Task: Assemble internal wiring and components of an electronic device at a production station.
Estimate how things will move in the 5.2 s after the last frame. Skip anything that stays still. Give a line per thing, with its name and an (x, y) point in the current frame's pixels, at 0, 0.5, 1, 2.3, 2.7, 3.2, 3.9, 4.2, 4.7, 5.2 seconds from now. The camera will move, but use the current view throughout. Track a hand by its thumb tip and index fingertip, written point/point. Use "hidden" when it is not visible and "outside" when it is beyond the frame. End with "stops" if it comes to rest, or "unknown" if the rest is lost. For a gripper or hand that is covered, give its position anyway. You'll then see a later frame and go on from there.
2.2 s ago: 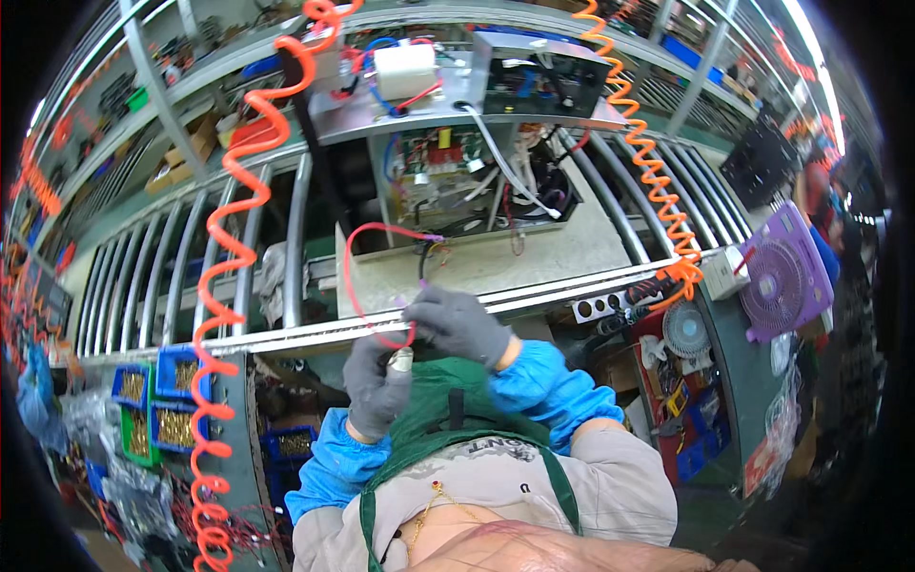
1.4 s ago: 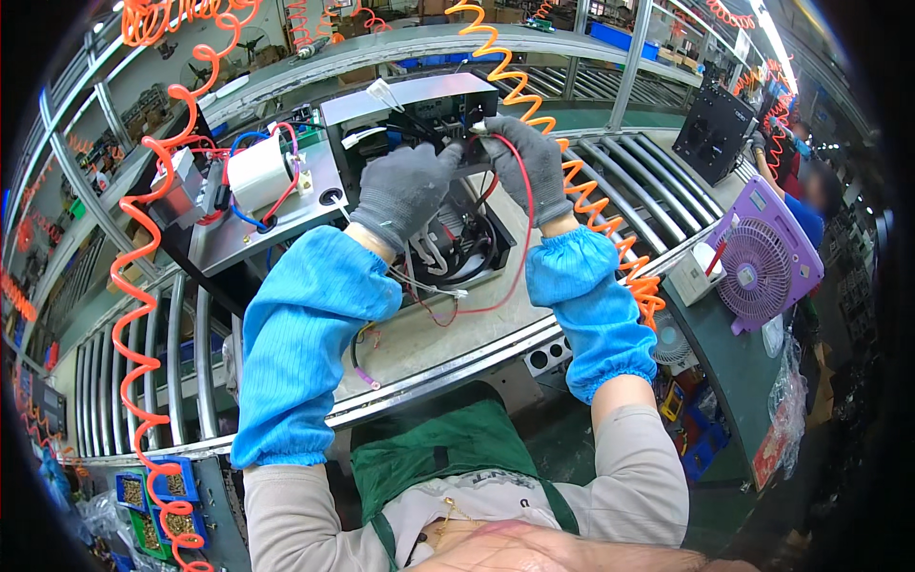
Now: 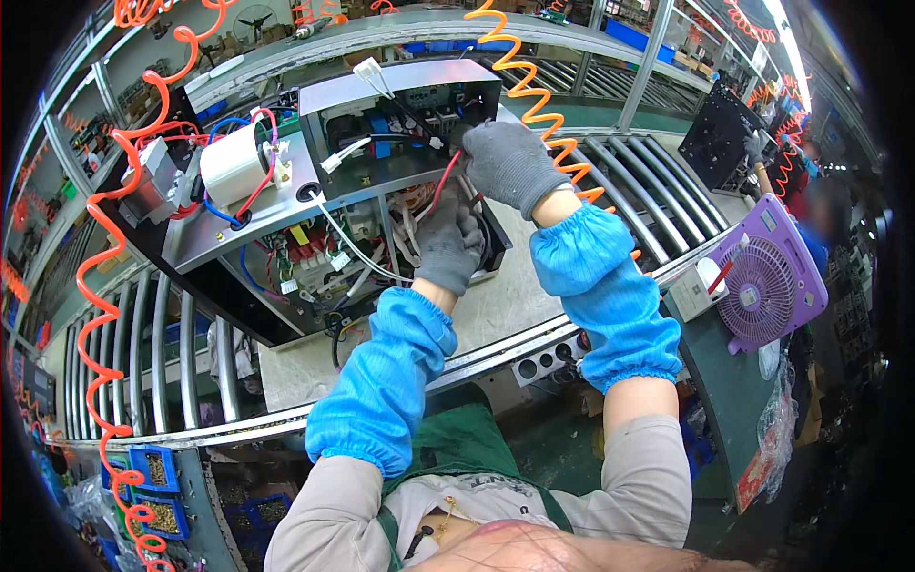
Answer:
red wire with purple ring terminal: (439, 190) (425, 205) (482, 198) (482, 198) (482, 198) (482, 198) (482, 198) (482, 198) (482, 198) hidden
left hand: (455, 200)/(454, 206) (443, 184)/(439, 200) (463, 247)/(468, 268) (370, 276)/(377, 275) (365, 272)/(371, 274) (376, 282)/(374, 275) (355, 295)/(359, 302) (355, 301)/(357, 310) (351, 306)/(357, 318) (339, 320)/(344, 332)
right hand: (475, 162)/(475, 157) (457, 168)/(463, 159) (444, 186)/(443, 192) (420, 258)/(420, 257) (406, 267)/(407, 259) (412, 265)/(413, 259) (416, 251)/(416, 252) (419, 251)/(421, 253) (439, 216)/(450, 220) (459, 288)/(477, 280)

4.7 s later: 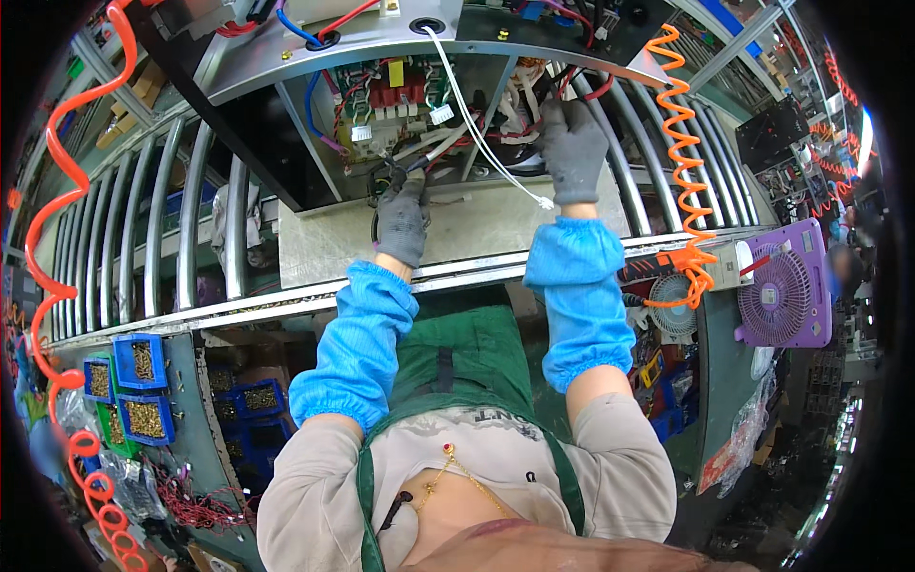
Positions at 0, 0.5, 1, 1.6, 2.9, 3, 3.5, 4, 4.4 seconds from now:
silver pneumatic screwdriver: (616, 303) (613, 303) (611, 304) (474, 337) (469, 342) (473, 343) (510, 267) (489, 219) (476, 228)
left hand: (414, 173)/(417, 188) (395, 187)/(397, 202) (431, 253)/(446, 264) (475, 296)/(480, 316) (397, 212)/(408, 217) (405, 208)/(416, 211) (384, 141)/(389, 150) (387, 142)/(384, 144) (396, 142)/(398, 138)
right hand: (548, 106)/(552, 113) (540, 184)/(553, 182) (633, 316)/(634, 302) (479, 390)/(481, 331) (489, 377)/(481, 301) (486, 379)/(486, 297) (516, 305)/(527, 221) (500, 249)/(498, 180) (523, 219)/(476, 191)

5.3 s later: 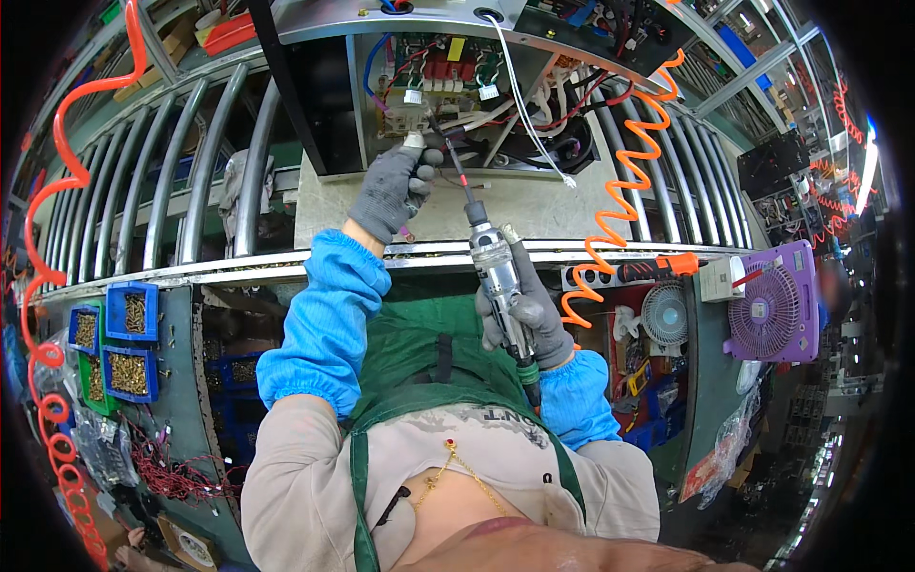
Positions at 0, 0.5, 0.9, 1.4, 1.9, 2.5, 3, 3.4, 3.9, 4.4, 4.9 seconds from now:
silver pneumatic screwdriver: (496, 275) (491, 278) (496, 277) (509, 198) (497, 194) (497, 191) (491, 285) (492, 288) (486, 291) (502, 282) (505, 233)
left hand: (418, 139)/(430, 148) (425, 136)/(446, 150) (416, 134)/(435, 149) (411, 133)/(410, 134) (421, 124)/(426, 121) (418, 133)/(420, 126) (428, 168)/(423, 166) (421, 163)/(431, 167) (421, 155)/(434, 166) (419, 141)/(427, 156) (448, 126)/(446, 127)
right hand: (517, 308)/(505, 235) (496, 318)/(498, 243) (514, 313)/(496, 241) (508, 224)/(519, 167) (520, 193)/(508, 158) (516, 188)/(504, 155) (500, 314)/(499, 242) (499, 322)/(497, 254) (488, 322)/(491, 254) (525, 316)/(508, 246) (509, 260)/(516, 198)

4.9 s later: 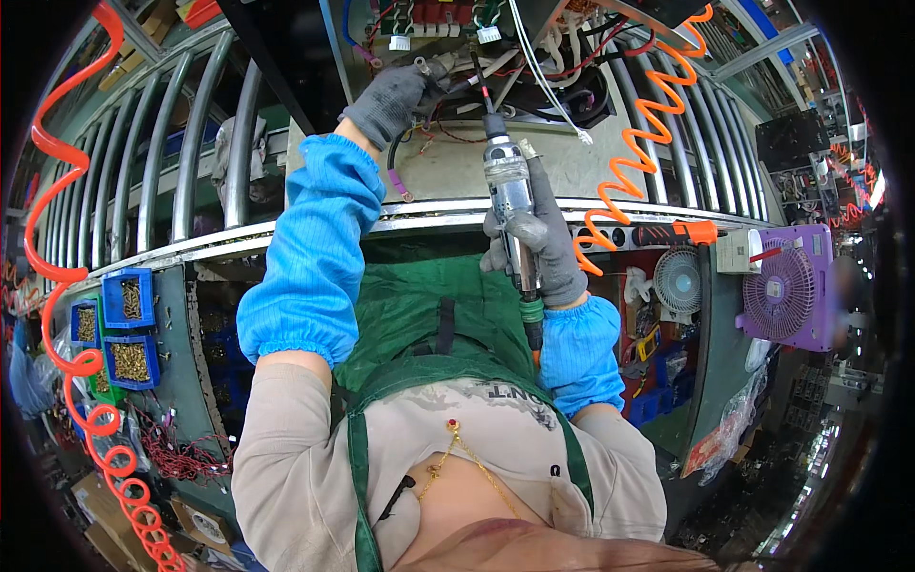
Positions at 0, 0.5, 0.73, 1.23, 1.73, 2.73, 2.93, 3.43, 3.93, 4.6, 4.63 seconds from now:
silver pneumatic screwdriver: (510, 193) (512, 194) (508, 183) (504, 173) (491, 174) (490, 191) (477, 244) (486, 248) (489, 205) (462, 166) (462, 166)
left hand: (446, 76)/(445, 78) (463, 82)/(471, 84) (472, 96)/(474, 89) (488, 93)/(485, 76) (450, 99)/(451, 93) (389, 104)/(409, 107) (385, 98)/(413, 105) (399, 94)/(423, 107) (435, 70)/(432, 69) (426, 52)/(424, 41) (425, 52)/(423, 41)
right hand: (515, 225)/(523, 155) (512, 226)/(523, 156) (513, 204)/(522, 143) (525, 167)/(522, 125) (511, 173)/(506, 129) (503, 210)/(511, 137) (478, 288)/(488, 200) (512, 291)/(489, 204) (503, 246)/(500, 160) (477, 181)/(479, 115) (476, 180)/(479, 115)

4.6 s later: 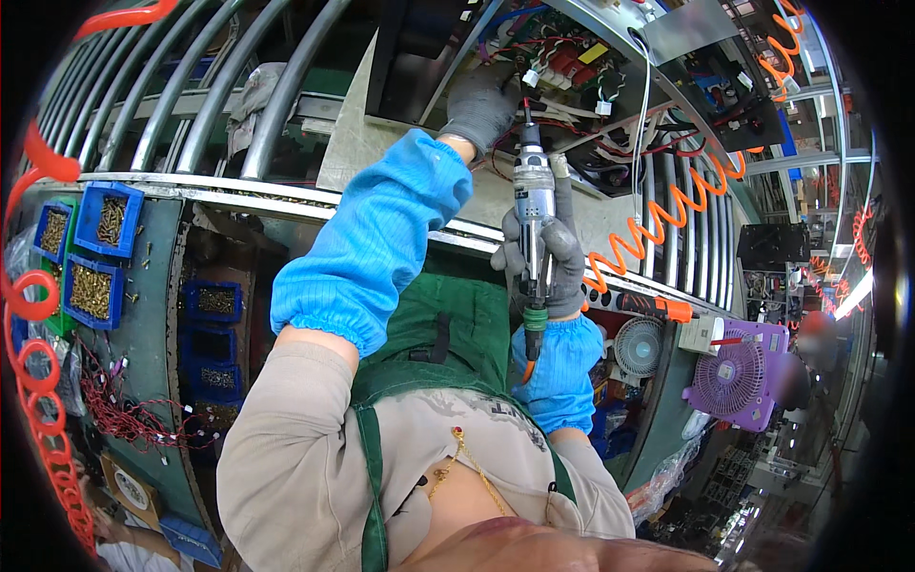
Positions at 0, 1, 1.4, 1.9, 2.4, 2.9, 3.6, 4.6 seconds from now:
silver pneumatic screwdriver: (533, 207) (497, 191) (506, 204) (488, 269) (490, 272) (508, 270) (538, 252) (522, 217)
left hand: (516, 83)/(515, 71) (515, 99)/(510, 96) (493, 99)/(492, 94) (440, 109)/(450, 114) (453, 102)/(461, 124) (485, 102)/(486, 123) (534, 23)/(506, 38) (519, 35)/(489, 51)
right hand: (554, 228)/(555, 165) (511, 199)/(529, 149) (525, 229)/(524, 165) (490, 312)/(498, 229) (492, 311)/(501, 230) (529, 313)/(519, 226) (557, 291)/(552, 212) (540, 250)/(532, 170)

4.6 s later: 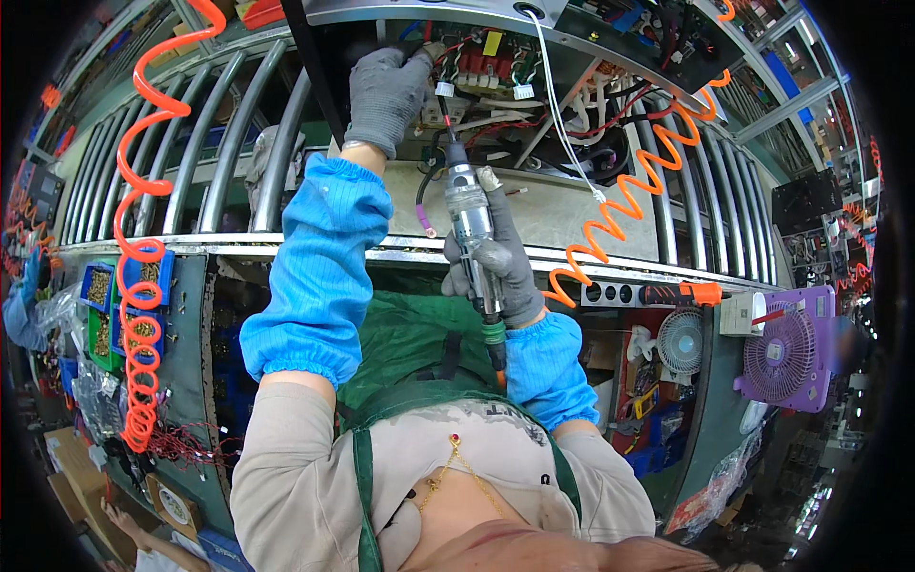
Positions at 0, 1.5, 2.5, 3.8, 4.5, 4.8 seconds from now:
silver pneumatic screwdriver: (472, 222) (465, 192) (459, 190) (459, 285) (454, 280) (466, 278)
left hand: (433, 53)/(418, 76) (408, 82)/(420, 58) (413, 78)/(417, 68) (402, 147)/(408, 151) (394, 138)/(409, 149) (408, 134)/(419, 147)
right hand: (484, 249)/(483, 175) (496, 203)/(493, 140) (478, 184)/(482, 135) (464, 320)/(469, 242) (457, 318)/(463, 240) (490, 311)/(476, 234)

